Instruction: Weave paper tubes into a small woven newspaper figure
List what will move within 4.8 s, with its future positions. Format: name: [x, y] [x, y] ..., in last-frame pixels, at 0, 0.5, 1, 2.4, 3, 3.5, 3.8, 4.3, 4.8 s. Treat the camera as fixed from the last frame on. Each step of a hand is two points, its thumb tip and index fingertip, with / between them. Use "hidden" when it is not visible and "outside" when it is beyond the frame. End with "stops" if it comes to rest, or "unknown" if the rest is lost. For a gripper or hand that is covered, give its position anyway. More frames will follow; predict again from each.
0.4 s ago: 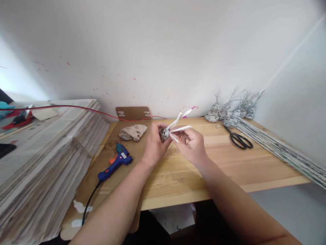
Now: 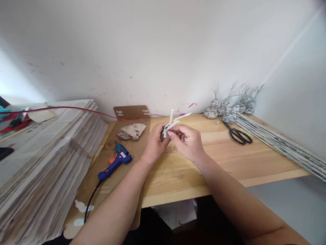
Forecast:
left hand: [171, 134]/[170, 129] [171, 135]/[163, 127] [173, 136]/[165, 129] [175, 137]/[172, 130] stops
right hand: [170, 133]/[168, 131] [170, 132]/[171, 129] [171, 130]/[173, 129] [169, 135]/[169, 132] [174, 132]/[176, 133] [183, 121]/[191, 120] [184, 125]/[182, 116] [179, 128]/[176, 124] [181, 128]/[171, 122]

